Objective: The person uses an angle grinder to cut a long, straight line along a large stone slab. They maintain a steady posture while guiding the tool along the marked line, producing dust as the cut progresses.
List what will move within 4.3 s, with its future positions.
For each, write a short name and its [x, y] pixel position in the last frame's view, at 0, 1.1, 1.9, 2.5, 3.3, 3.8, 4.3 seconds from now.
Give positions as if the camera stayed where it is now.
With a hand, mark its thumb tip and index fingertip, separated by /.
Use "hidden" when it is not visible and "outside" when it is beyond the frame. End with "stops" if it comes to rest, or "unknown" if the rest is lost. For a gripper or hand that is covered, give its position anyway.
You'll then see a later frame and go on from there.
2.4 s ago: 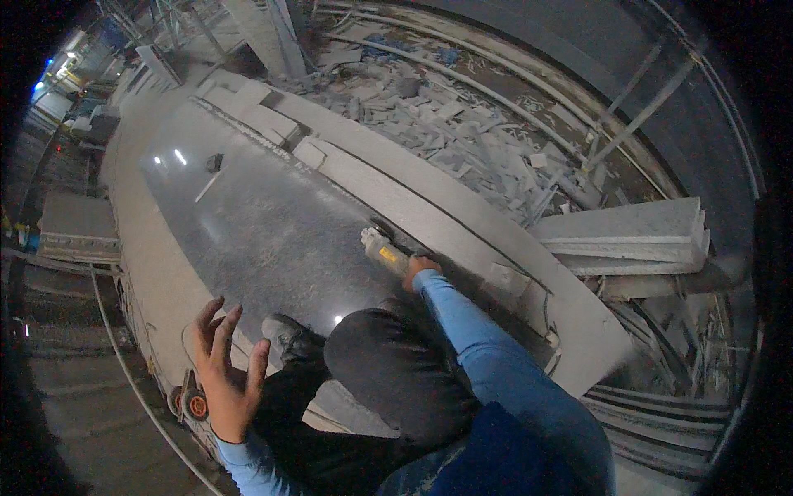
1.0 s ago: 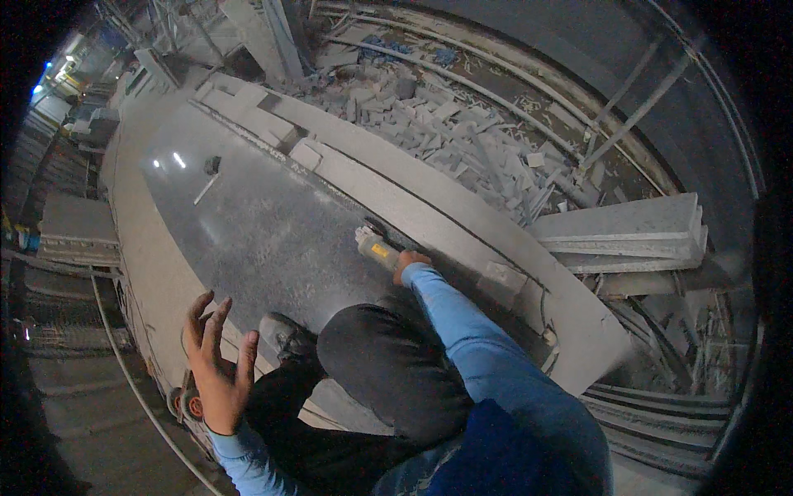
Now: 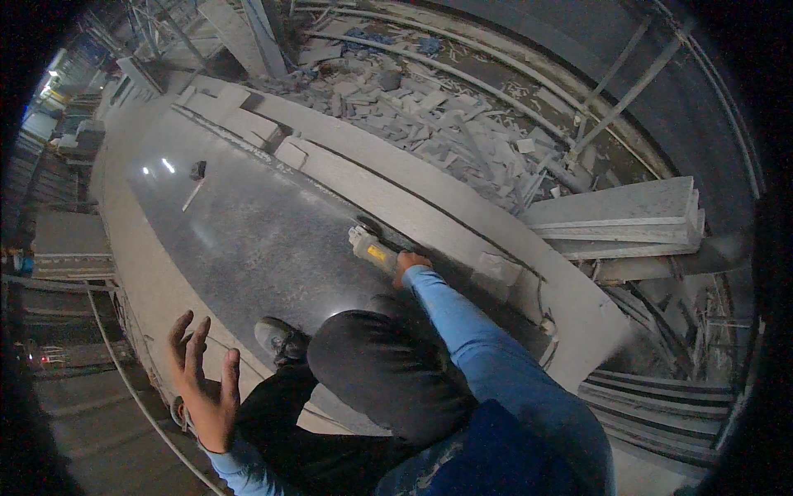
grey angle grinder with yellow label: [373, 249] [375, 251] [390, 260] [367, 250] [385, 257] [380, 250] [402, 259]
left hand: [231, 355]/[208, 324] [227, 351]/[205, 325] [220, 349]/[200, 323] [234, 354]/[211, 327] [228, 349]/[206, 322] [229, 343]/[210, 315] [202, 337]/[182, 314]
right hand: [401, 278]/[408, 259] [401, 277]/[408, 261] [422, 272]/[425, 271] [392, 281]/[400, 258] [416, 277]/[419, 266] [406, 269]/[412, 260] [437, 273]/[438, 269]

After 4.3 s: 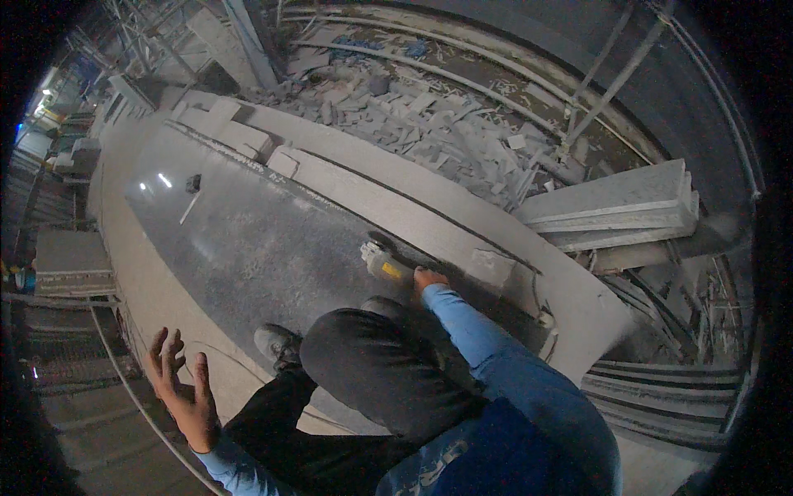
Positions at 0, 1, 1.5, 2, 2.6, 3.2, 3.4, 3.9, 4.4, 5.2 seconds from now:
grey angle grinder with yellow label: [387, 267] [377, 273] [361, 263] [373, 272] [364, 266] [383, 274] [387, 270] [364, 261] [397, 275] [393, 257]
left hand: [198, 356]/[177, 335] [206, 365]/[185, 341] [217, 365]/[196, 342] [209, 367]/[186, 343] [221, 365]/[199, 341] [208, 363]/[191, 340] [216, 359]/[198, 334] [228, 364]/[207, 338] [233, 365]/[203, 339] [236, 365]/[204, 338]
right hand: [422, 277]/[423, 273] [410, 296]/[414, 282] [392, 287]/[394, 271] [403, 296]/[408, 277] [395, 288]/[399, 272] [412, 300]/[419, 281] [416, 296]/[424, 277] [391, 287]/[397, 267] [421, 287]/[432, 282] [430, 272]/[437, 265]

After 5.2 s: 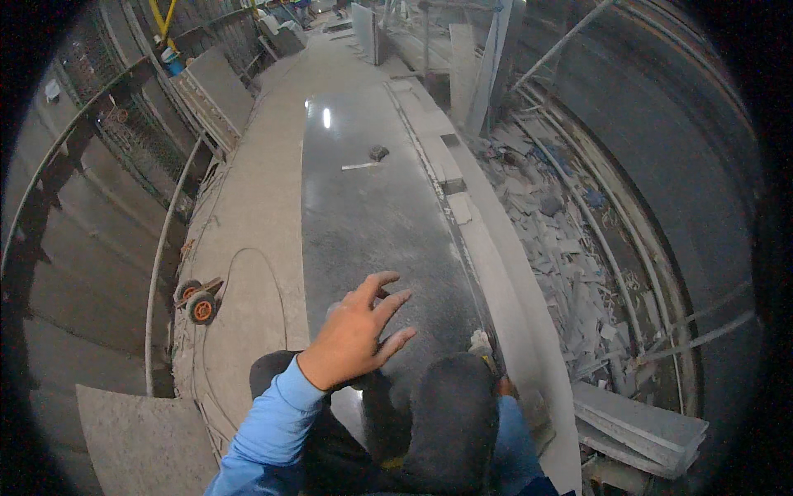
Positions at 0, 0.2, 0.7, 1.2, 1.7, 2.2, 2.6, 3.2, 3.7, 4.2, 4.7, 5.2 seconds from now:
grey angle grinder with yellow label: [483, 348] [484, 356] [476, 338] [476, 362] [466, 333] [474, 361] [472, 348] [474, 352] [473, 351] [470, 339] [473, 358] [474, 340]
left hand: [411, 332]/[408, 293] [410, 334]/[408, 296] [413, 333]/[412, 294] [391, 322]/[395, 288] [387, 327]/[392, 296] [381, 313]/[388, 279] [391, 322]/[397, 289] [390, 321]/[398, 288] [382, 319]/[392, 288] [392, 325]/[397, 294] stops
right hand: [497, 381]/[504, 381] [496, 393]/[506, 389] [488, 368]/[496, 363] [492, 390]/[499, 388] [467, 371]/[481, 360] [489, 387]/[492, 386] [485, 377]/[489, 373] [488, 373]/[489, 379] [484, 383]/[489, 377] [477, 368]/[482, 364] [480, 391]/[490, 386] [479, 373]/[487, 366]

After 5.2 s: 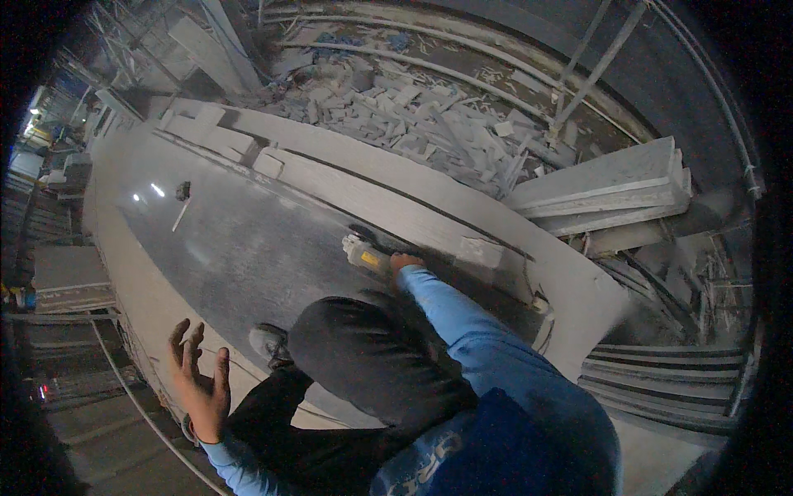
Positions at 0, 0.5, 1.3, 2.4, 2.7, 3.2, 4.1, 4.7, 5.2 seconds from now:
grey angle grinder with yellow label: [365, 254] [384, 261] [367, 257] [376, 262] [389, 269] [373, 260] [385, 263] [391, 265] [377, 260]
right hand: [397, 276]/[400, 263] [414, 275]/[421, 270] [396, 270]/[399, 264] [408, 283]/[411, 267] [425, 278]/[428, 276] [406, 283]/[411, 268] [419, 276]/[422, 272] [425, 276]/[429, 275] [409, 281]/[414, 269]

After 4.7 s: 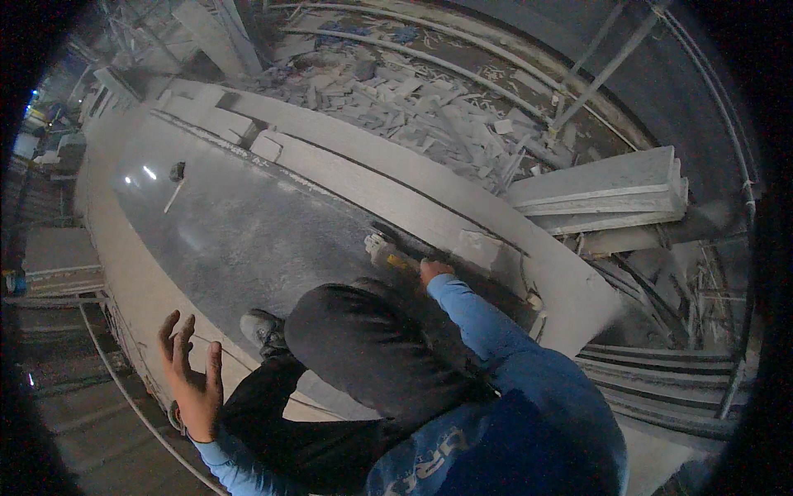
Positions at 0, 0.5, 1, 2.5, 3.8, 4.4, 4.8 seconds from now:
left hand: [212, 346]/[191, 319] [219, 348]/[197, 323] [214, 346]/[194, 321] [190, 334]/[181, 327] [178, 357]/[175, 353] stops
right hand: [424, 268]/[428, 267] [408, 272]/[413, 260] [429, 269]/[431, 271] [414, 266]/[416, 262] [416, 261]/[419, 263] [432, 287]/[435, 273] [414, 267]/[418, 262]

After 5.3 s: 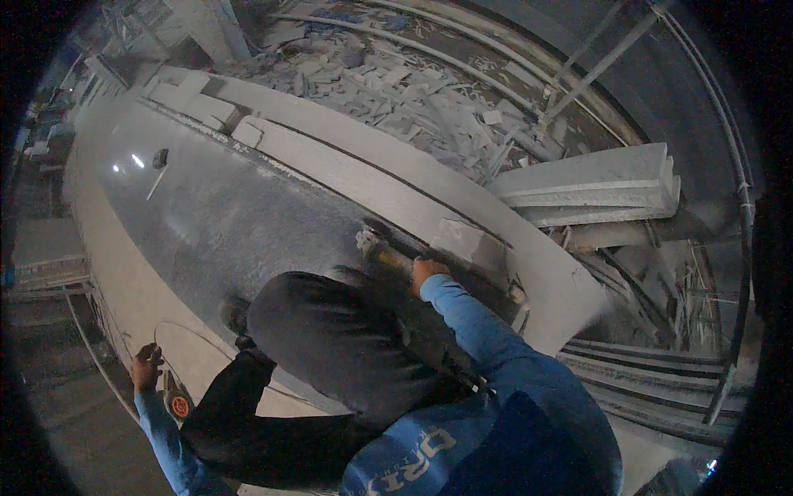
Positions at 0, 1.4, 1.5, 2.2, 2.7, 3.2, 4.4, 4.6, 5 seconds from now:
grey angle grinder with yellow label: [384, 253] [375, 250] [368, 246] [386, 256] [368, 243] [388, 256] [375, 248] [369, 242] [396, 260]
right hand: [418, 275]/[424, 265] [412, 264]/[413, 261] [405, 258]/[407, 257] [420, 280]/[425, 267] [400, 257]/[405, 254] [423, 276]/[428, 268] [411, 260]/[414, 258] [405, 253]/[407, 252] [431, 281]/[435, 272]

